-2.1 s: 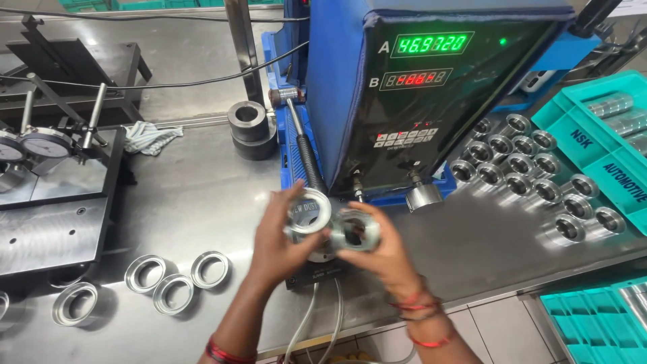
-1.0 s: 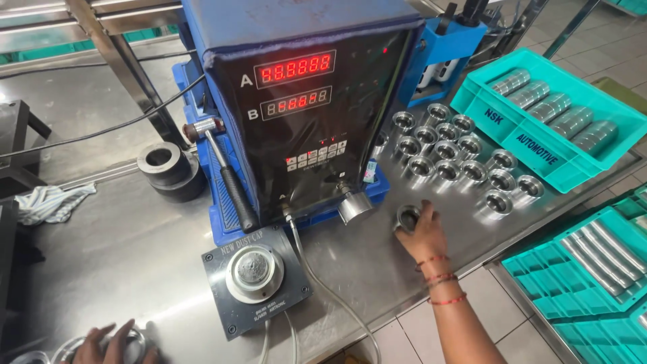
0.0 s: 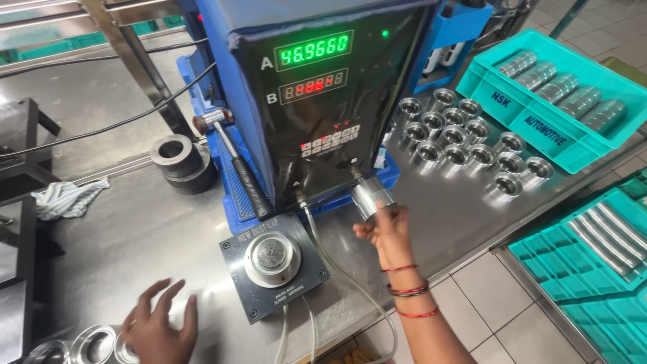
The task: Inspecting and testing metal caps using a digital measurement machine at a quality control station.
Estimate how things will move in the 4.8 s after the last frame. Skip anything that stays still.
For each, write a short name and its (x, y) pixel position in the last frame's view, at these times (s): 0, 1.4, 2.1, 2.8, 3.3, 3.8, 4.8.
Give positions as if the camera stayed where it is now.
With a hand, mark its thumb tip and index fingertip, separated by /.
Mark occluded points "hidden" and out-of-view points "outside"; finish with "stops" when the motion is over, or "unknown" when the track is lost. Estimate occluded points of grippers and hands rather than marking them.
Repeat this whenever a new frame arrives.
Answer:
shiny metal cap: (272, 254) (203, 246) (195, 329) (144, 339) stops
shiny metal cap: (376, 202) (285, 250) (271, 255) (271, 255) (271, 255) (271, 255) (219, 297)
shiny metal cap: (429, 154) (429, 154) (429, 154) (388, 216) (378, 201) (368, 205) (286, 248)
left hand: (192, 300)/(183, 284) (253, 257)/(208, 209) (211, 333)/(201, 316) (199, 318)/(180, 287) (183, 332)/(159, 302) (262, 287)/(227, 253) (237, 303)/(201, 272)
right hand: (377, 206)/(379, 207) (277, 280)/(288, 223) (429, 174)/(443, 145) (374, 230)/(397, 206) (360, 211)/(394, 197) (386, 202)/(380, 198) (275, 274)/(280, 223)

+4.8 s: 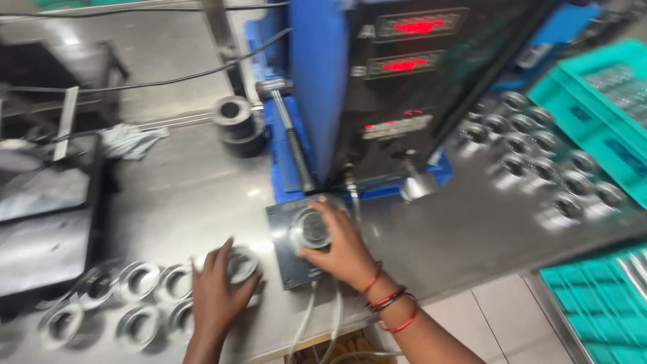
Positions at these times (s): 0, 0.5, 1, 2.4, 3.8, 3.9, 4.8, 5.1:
shiny metal cap: (313, 229) (298, 236) (298, 236) (298, 236) (206, 302) hidden hidden hidden
shiny metal cap: (566, 209) (556, 207) (446, 220) (408, 192) (298, 235) (303, 232) stops
shiny metal cap: (515, 167) (515, 167) (515, 167) (515, 167) (515, 167) (515, 167) (515, 167) (454, 220)
shiny metal cap: (543, 170) (543, 170) (543, 170) (543, 170) (543, 170) (543, 170) (478, 178) (443, 192)
shiny metal cap: (581, 163) (581, 163) (581, 163) (581, 163) (581, 163) (581, 163) (507, 171) (459, 174)
shiny metal cap: (607, 196) (607, 196) (607, 196) (607, 196) (607, 196) (607, 196) (541, 193) (511, 204)
right hand: (301, 253)/(313, 204) (521, 207)/(558, 203) (424, 229)/(450, 210) (409, 200)/(427, 184) (303, 273)/(316, 214) (406, 227)/(418, 205) (468, 197)/(484, 176) (422, 253)/(436, 234)

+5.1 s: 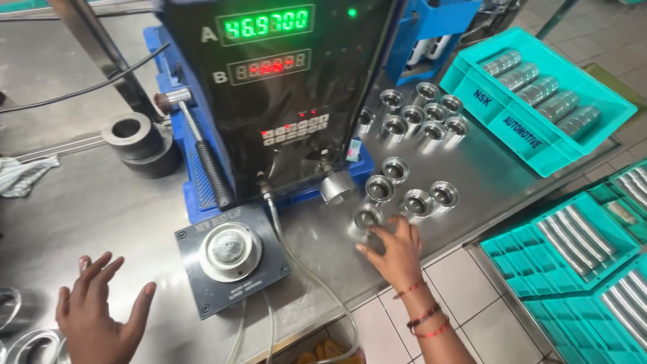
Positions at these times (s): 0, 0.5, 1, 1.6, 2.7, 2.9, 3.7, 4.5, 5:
shiny metal cap: (229, 247) (229, 247) (229, 247) (229, 247) (123, 278) (125, 295) (49, 338) (45, 339) outside
shiny metal cap: (368, 217) (324, 206) (324, 198) (322, 192) (187, 254) (200, 249) (214, 245) stops
shiny metal cap: (379, 188) (379, 188) (379, 188) (379, 188) (379, 188) (379, 188) (362, 207) (334, 192) (336, 197)
left hand: (151, 290)/(119, 267) (140, 301)/(115, 281) (145, 297)/(126, 277) (213, 268)/(184, 232) (155, 283)/(116, 252) (151, 297)/(121, 272) (67, 329)/(37, 320) (74, 325)/(39, 314) (146, 290)/(126, 268)
right hand: (359, 250)/(370, 230) (328, 220)/(361, 194) (327, 212)/(363, 190) (328, 199)/(352, 174) (205, 273)/(216, 218) (225, 271)/(237, 217) (346, 215)/(369, 197) (320, 206)/(352, 186) (347, 205)/(365, 186)

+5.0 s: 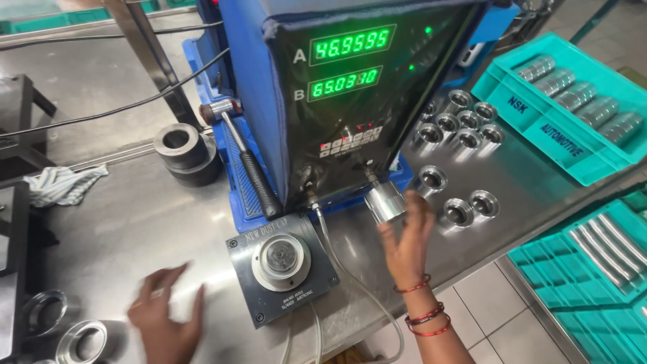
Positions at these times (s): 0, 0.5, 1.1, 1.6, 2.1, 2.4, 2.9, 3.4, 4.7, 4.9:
shiny metal cap: (281, 257) (281, 257) (268, 250) (179, 299) (116, 346) stops
shiny metal cap: (387, 204) (389, 199) (368, 252) (274, 251) (279, 252) (279, 252) (279, 252) (279, 252) (276, 247) (203, 232)
shiny metal cap: (457, 212) (457, 212) (457, 212) (457, 212) (453, 228) (414, 234) (412, 227) (393, 200) (359, 245) (287, 245)
left hand: (204, 289)/(186, 266) (241, 250)/(224, 212) (290, 268)/(269, 209) (210, 301)/(173, 270) (160, 309)/(155, 293) (184, 300)/(182, 281) (184, 307)/(182, 288) (189, 305)/(179, 289) (295, 270)/(273, 215) (234, 248)/(191, 200)
right hand: (398, 213)/(415, 194) (420, 199)/(407, 199) (374, 257)/(370, 226) (264, 273)/(268, 222) (432, 254)/(454, 229) (400, 247)/(422, 219) (399, 238)/(419, 215) (377, 215)/(415, 200) (350, 265)/(354, 227) (263, 280)/(277, 213)

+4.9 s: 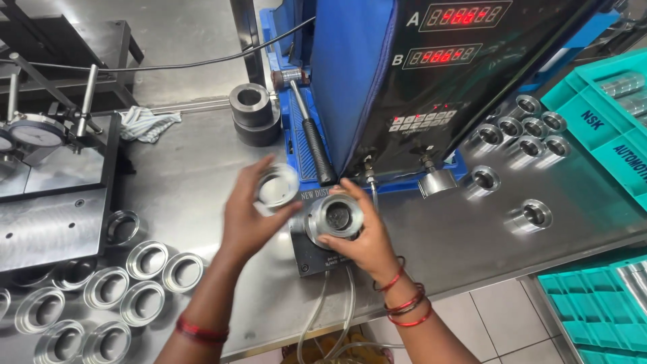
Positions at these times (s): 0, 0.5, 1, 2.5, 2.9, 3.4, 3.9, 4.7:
shiny metal cap: (275, 186) (237, 247) (209, 239) (209, 239) (209, 239) (209, 239) hidden hidden
shiny metal cap: (339, 216) (326, 220) (326, 220) (334, 215) (334, 216) (257, 220) (176, 252) hidden
shiny metal cap: (483, 180) (483, 180) (483, 202) (441, 189) (449, 242) (335, 215) stops
shiny metal cap: (534, 214) (534, 214) (534, 214) (534, 214) (534, 214) (534, 214) (534, 214) (448, 206)
left hand: (301, 205)/(271, 155) (256, 261)/(239, 224) (235, 253)/(238, 231) (348, 236)/(312, 173) (352, 239)/(326, 170) (276, 230)/(254, 190) (184, 255)/(167, 231) (242, 245)/(255, 225)
right hand: (321, 240)/(343, 182) (461, 200)/(472, 185) (468, 208)/(491, 191) (481, 190)/(452, 187) (464, 237)/(450, 219) (319, 236)/(332, 190) (481, 215)/(498, 196) (427, 216)/(465, 199)

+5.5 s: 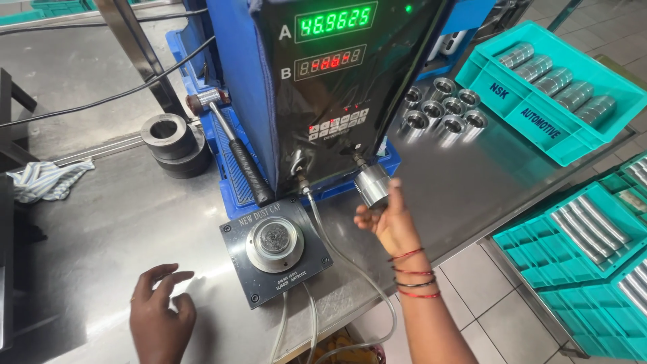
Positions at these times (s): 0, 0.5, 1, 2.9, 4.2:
shiny metal cap: (374, 189) (379, 196) (388, 243) (254, 263) hidden
left hand: (176, 299)/(189, 276) (244, 273)/(229, 245) (296, 257)/(276, 206) unknown
right hand: (386, 187)/(391, 191) (405, 191)/(377, 201) (396, 242)/(391, 226) (440, 117)/(447, 100) (422, 121)/(427, 107)

